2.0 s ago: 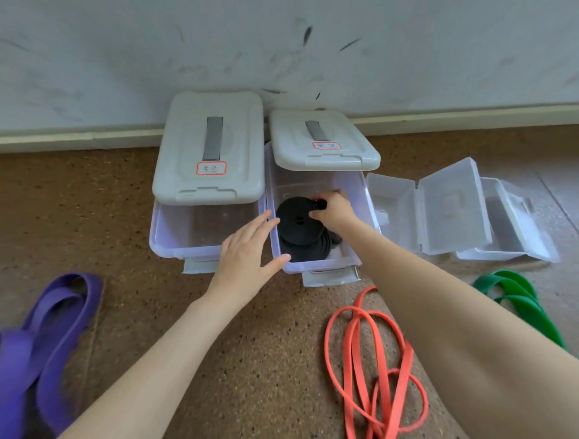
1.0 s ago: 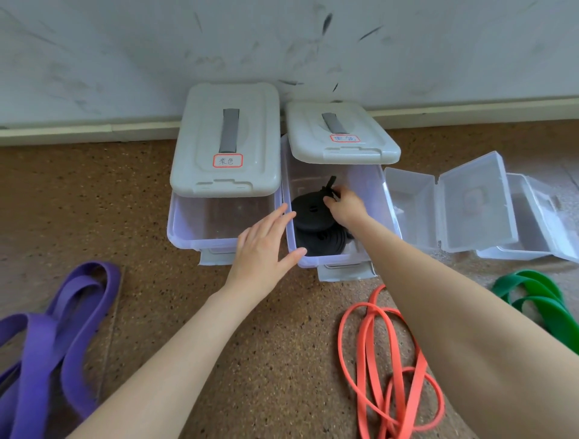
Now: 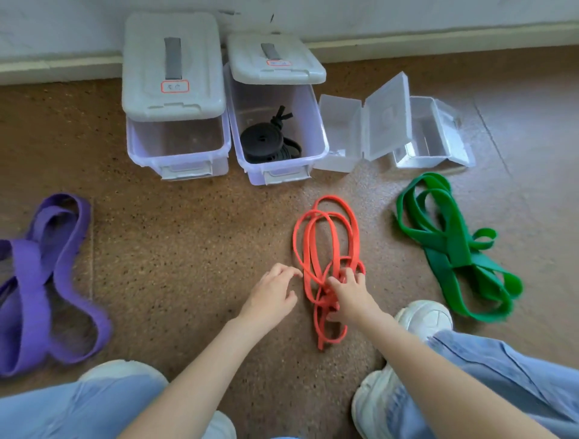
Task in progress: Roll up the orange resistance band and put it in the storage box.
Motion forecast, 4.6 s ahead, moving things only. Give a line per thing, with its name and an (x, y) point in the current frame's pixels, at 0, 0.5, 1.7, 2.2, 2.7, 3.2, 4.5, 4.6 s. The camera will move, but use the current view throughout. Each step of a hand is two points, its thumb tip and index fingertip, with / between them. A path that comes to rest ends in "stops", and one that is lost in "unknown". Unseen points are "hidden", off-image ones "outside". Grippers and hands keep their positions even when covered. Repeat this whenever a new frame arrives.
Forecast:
orange resistance band: (327, 264) (318, 264) (320, 181) (291, 84) (280, 276) outside hidden hidden
left hand: (292, 289)/(301, 271) (308, 256)/(313, 244) unknown
right hand: (325, 315)/(329, 288) (325, 225)/(327, 251) unknown

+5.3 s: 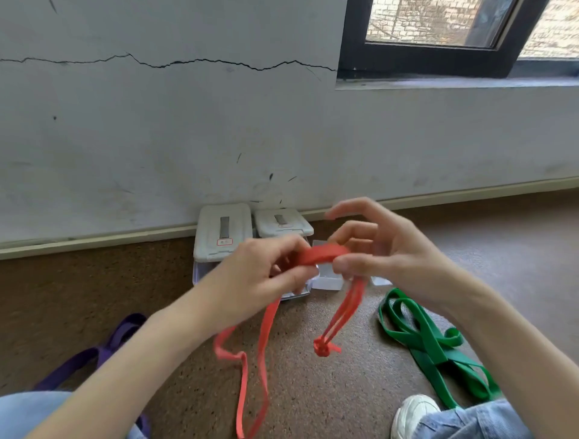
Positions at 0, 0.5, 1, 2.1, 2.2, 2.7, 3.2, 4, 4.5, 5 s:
orange resistance band: (317, 255) (319, 215) (314, 221) (320, 279) (323, 255) (319, 259) (321, 259) (337, 255) (334, 242) (308, 294)
left hand: (320, 266)/(318, 267) (308, 233)/(310, 242) (289, 244)/(297, 247) (322, 295)/(319, 300) (307, 299)/(304, 303) (300, 284)/(303, 287) (281, 301)/(291, 297) (292, 273)/(287, 252) (288, 293)/(286, 287) (309, 298)/(313, 298)
right hand: (332, 271)/(324, 231) (341, 270)/(326, 228) (352, 267)/(336, 227) (322, 284)/(326, 255) (351, 246)/(353, 229) (346, 263)/(347, 245) (350, 245)/(351, 241) (341, 257)/(340, 252) (360, 231)/(362, 226) (307, 314)/(310, 275)

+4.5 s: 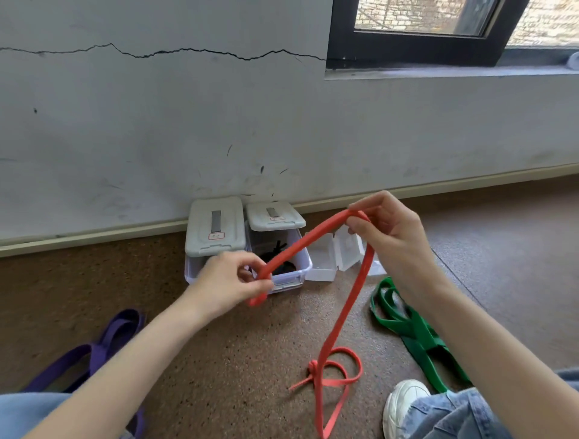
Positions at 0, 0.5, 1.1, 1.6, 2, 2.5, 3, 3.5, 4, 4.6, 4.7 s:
orange resistance band: (321, 231) (295, 283) (305, 262) (297, 263) (301, 272) (298, 259) (289, 258) (288, 262) (293, 258) (281, 253) (283, 259)
left hand: (277, 283)/(274, 277) (296, 287)/(300, 286) (284, 270)/(297, 271) (282, 273)/(290, 281) (284, 282)/(295, 278) (290, 263)/(296, 256) (285, 250)/(294, 245) (291, 268)/(284, 259) (299, 270)/(294, 262) (287, 265)/(287, 251) (293, 274)/(289, 258)
right hand: (346, 220)/(348, 214) (294, 302)/(297, 264) (292, 276)/(275, 253) (299, 265)/(289, 257) (289, 286)/(286, 266) (291, 274)/(294, 248) (285, 269)/(295, 256) (293, 272)/(295, 255) (296, 266)/(297, 249) (288, 270)/(298, 256) (290, 276)/(298, 259)

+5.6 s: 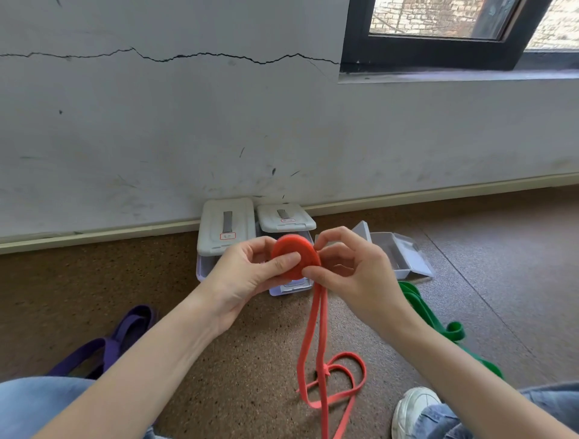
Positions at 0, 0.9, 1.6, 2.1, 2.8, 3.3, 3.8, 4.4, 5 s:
orange resistance band: (295, 256) (298, 258) (285, 244) (289, 267) (281, 243) (301, 257) (291, 247) (295, 275) (286, 252)
left hand: (299, 258)/(298, 251) (310, 270)/(304, 252) (291, 246)/(296, 241) (303, 266)/(303, 261) (274, 234)/(284, 228) (297, 266)/(298, 252) (288, 261)/(292, 251) (308, 293)/(307, 262) (298, 254)/(285, 238)
right hand: (302, 273)/(311, 253) (313, 267)/(313, 249) (295, 273)/(314, 260) (307, 262)/(301, 244) (304, 272)/(317, 257) (317, 261)/(319, 240) (322, 249)/(329, 244) (311, 261)/(297, 237) (306, 271)/(321, 256)

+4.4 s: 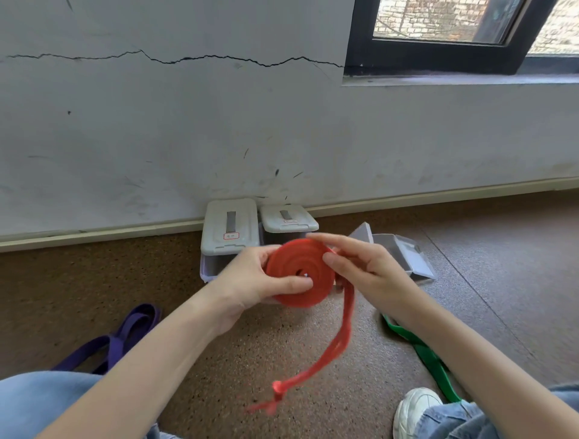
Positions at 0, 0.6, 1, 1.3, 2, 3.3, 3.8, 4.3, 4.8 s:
orange resistance band: (301, 272) (292, 250) (300, 291) (302, 296) (292, 273) (258, 252) (287, 268) (282, 291) (276, 279)
left hand: (314, 290)/(312, 261) (304, 253)/(291, 237) (308, 250)/(313, 259) (310, 263)/(312, 261) (287, 248)/(286, 246) (254, 213)/(254, 216) (275, 241)/(276, 245) (290, 254)/(295, 258) (275, 246)/(280, 254)
right hand: (317, 259)/(303, 236) (312, 269)/(326, 254) (312, 265)/(297, 250) (314, 266)/(324, 257) (313, 273)/(319, 261) (304, 295)/(311, 279) (310, 278)/(324, 271) (318, 286)/(321, 276) (322, 279)/(318, 274)

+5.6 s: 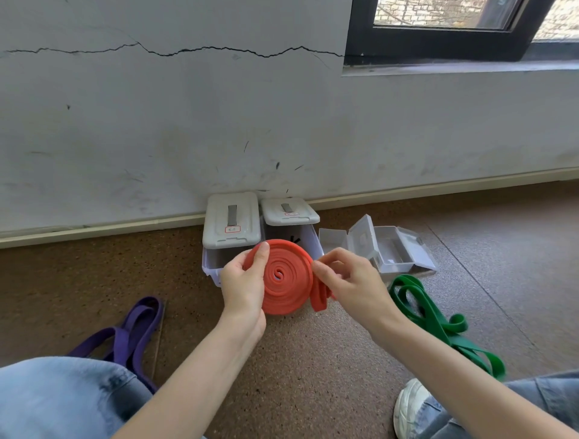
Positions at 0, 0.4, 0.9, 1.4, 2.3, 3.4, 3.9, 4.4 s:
orange resistance band: (280, 276) (304, 283) (300, 310) (306, 303) (370, 269) (385, 269) (381, 234) (339, 257)
left hand: (264, 240)/(269, 242) (294, 258)/(295, 257) (301, 275)/(305, 276) (310, 263)/(310, 265) (372, 253)/(365, 249) (341, 247)/(333, 239) (359, 258)/(359, 254) (332, 280)/(339, 260)
right hand: (309, 265)/(311, 269) (322, 282)/(323, 263) (317, 298)/(311, 278) (324, 291)/(319, 269) (379, 272)/(378, 256) (393, 273)/(394, 260) (390, 240)/(390, 228) (346, 256)/(344, 246)

